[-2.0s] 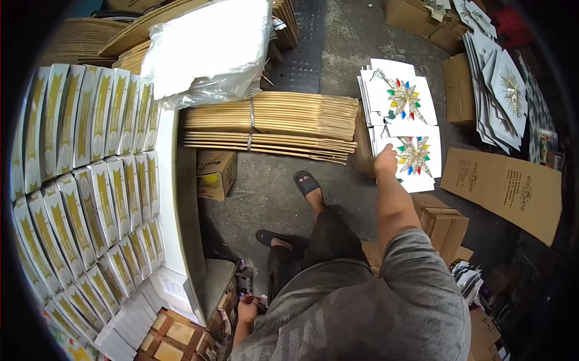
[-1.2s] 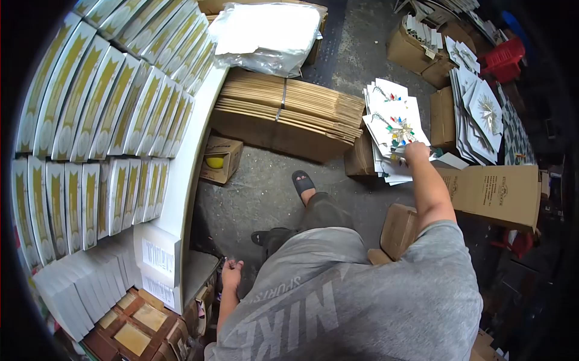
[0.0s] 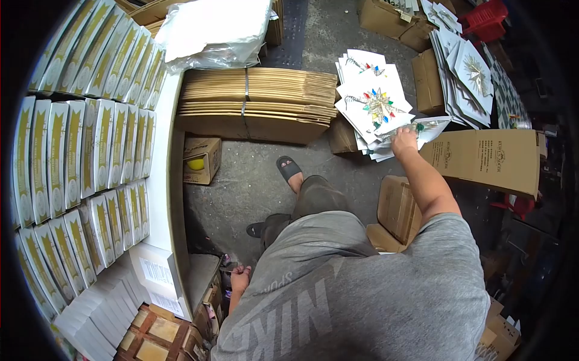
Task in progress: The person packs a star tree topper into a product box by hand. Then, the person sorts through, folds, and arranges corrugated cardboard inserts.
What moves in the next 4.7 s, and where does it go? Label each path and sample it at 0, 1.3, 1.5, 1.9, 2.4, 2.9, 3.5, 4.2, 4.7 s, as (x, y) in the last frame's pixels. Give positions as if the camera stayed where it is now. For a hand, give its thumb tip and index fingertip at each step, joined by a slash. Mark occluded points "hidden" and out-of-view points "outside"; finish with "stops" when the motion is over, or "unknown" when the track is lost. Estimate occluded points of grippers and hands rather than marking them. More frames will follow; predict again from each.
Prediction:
star tree topper with coloured tips on white card insert: (416, 132) (417, 114) (431, 123) (437, 135) (455, 121) (374, 160) (164, 342) (142, 281) (146, 284)
star tree topper with coloured tips on white card insert: (377, 106) (386, 115) (389, 113) (389, 113) (389, 113) (389, 113) hidden hidden hidden
left hand: (247, 266)/(244, 267) (271, 206)/(264, 202) (278, 195)/(272, 189) (352, 165)/(350, 139) (352, 177)/(339, 167) (312, 235)/(299, 234) (198, 338)/(199, 320) (161, 291)/(157, 293) (170, 301)/(161, 301)
right hand: (395, 141)/(398, 140) (400, 141)/(402, 139) (412, 139)/(416, 137) (438, 138)/(430, 135) (474, 131)/(467, 122) (416, 155)/(399, 143) (166, 332)/(152, 325) (161, 284)/(156, 287) (167, 294)/(163, 292)

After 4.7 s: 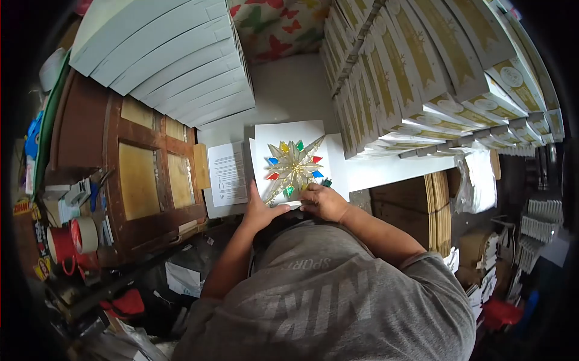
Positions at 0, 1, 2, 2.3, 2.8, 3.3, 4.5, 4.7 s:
star tree topper with coloured tips on white card insert: (294, 166) (288, 164) (291, 193) (292, 199) (292, 193) (300, 186) (306, 210) (299, 205)
left hand: (285, 209)/(252, 181) (268, 214)/(246, 179) (248, 172)/(250, 170) (250, 182)/(250, 185) (247, 179)/(247, 179) (266, 177)/(266, 170) (321, 179)/(319, 168) (316, 167)/(313, 155)
right hand: (306, 209)/(302, 200) (321, 125)/(322, 120) (319, 156)/(315, 151) (318, 158)/(313, 155) (311, 150)/(308, 147) (316, 155)/(313, 141) (324, 174)/(320, 175) (312, 166)/(311, 167)

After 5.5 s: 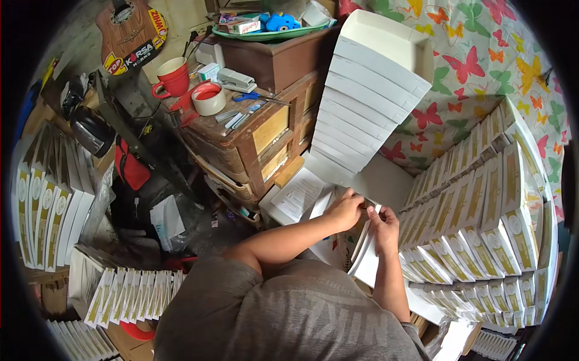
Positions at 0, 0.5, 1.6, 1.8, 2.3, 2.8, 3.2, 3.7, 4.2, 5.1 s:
star tree topper with coloured tips on white card insert: (342, 239) (352, 233) (367, 228) (365, 226) (363, 227) (369, 225) (340, 218) stops
white and gold box lid with clear window: hidden hidden hidden hidden hidden hidden hidden (92, 292) (83, 295) (218, 254)
left hand: (357, 211)/(359, 210) (364, 213)/(367, 208) (377, 211)/(379, 214) (379, 209)/(380, 210) (381, 205)/(382, 210) (394, 221)/(390, 215) (348, 258)/(352, 249) (260, 263)/(245, 249) (93, 300)/(81, 288) (189, 308)/(183, 287)
right hand: (371, 210)/(372, 212) (381, 207)/(382, 210) (395, 213)/(396, 213) (397, 211)/(397, 211) (389, 213)/(387, 210) (398, 226)/(396, 225) (369, 282)/(367, 282) (357, 274)/(358, 277) (328, 291)/(332, 292) (291, 301)/(283, 296)

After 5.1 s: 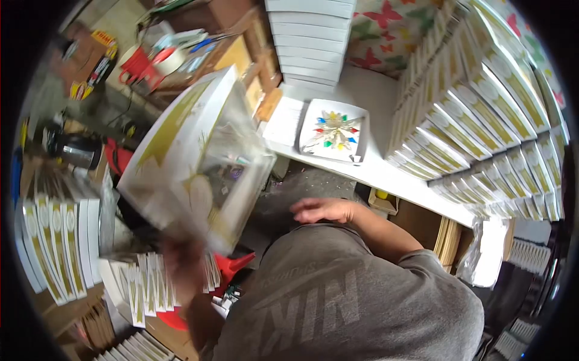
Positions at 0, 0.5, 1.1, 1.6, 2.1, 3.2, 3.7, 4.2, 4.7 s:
star tree topper with coloured tips on white card insert: (335, 132) (335, 132) (335, 160) (336, 169) (334, 170) (333, 171) (347, 106) (502, 35) hidden
white and gold box lid with clear window: (199, 162) (339, 132) (336, 157) (338, 164) (335, 166) (336, 167) (354, 100) (501, 39) (532, 71)
left hand: (192, 243)/(181, 222) (301, 147)/(300, 143) (319, 139)/(317, 118) (332, 151)/(322, 139) (325, 152)/(315, 142) (352, 142)/(338, 141) (310, 52)/(321, 62) outside (431, 50)/(424, 47)
right hand: (302, 214)/(295, 215) (366, 148)/(368, 146) (365, 172)/(364, 172) (370, 136)/(362, 142) (374, 137)/(360, 143) (368, 167)/(371, 167) (385, 134)/(401, 113) unknown

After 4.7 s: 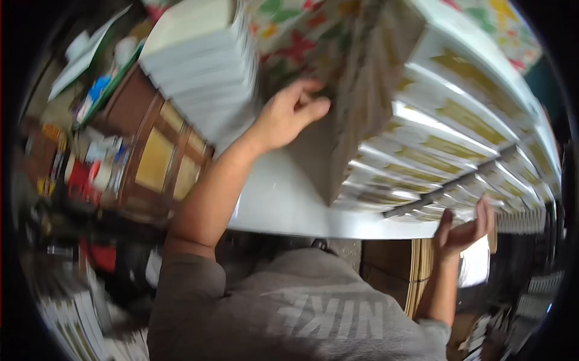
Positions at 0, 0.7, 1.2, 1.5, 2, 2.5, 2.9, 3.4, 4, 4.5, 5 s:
left hand: (322, 103)/(320, 95) (236, 201)/(229, 188) (289, 242)/(301, 224) (331, 294)/(339, 279) (334, 306)/(338, 298) (390, 344)/(390, 335) outside outside outside outside (454, 347)/(450, 344)
right hand: (452, 208)/(481, 204) (350, 296)/(357, 295) (302, 347)/(308, 345) outside outside outside outside outside outside outside outside

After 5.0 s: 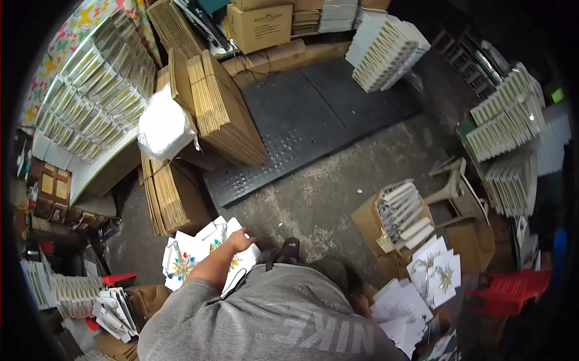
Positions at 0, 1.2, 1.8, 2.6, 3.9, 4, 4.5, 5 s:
strapped bundle of flat corrugated cardboard: (224, 110) (215, 94) (233, 90) (231, 87) (221, 92) (217, 95) (215, 104) (216, 93)
left hand: (254, 240)/(249, 237) (209, 74)/(194, 80) (209, 69)/(208, 78) (203, 59)/(202, 61) (225, 83)/(208, 89) (228, 91)/(210, 94) (237, 111)/(217, 113) (239, 112)/(223, 111)
right hand: (349, 297)/(352, 301) (318, 95)/(321, 98) (227, 52)/(230, 48) (208, 57)/(214, 48) (205, 55)/(208, 51) (210, 54)/(210, 50) (295, 78)/(298, 79) (322, 112)/(324, 113)

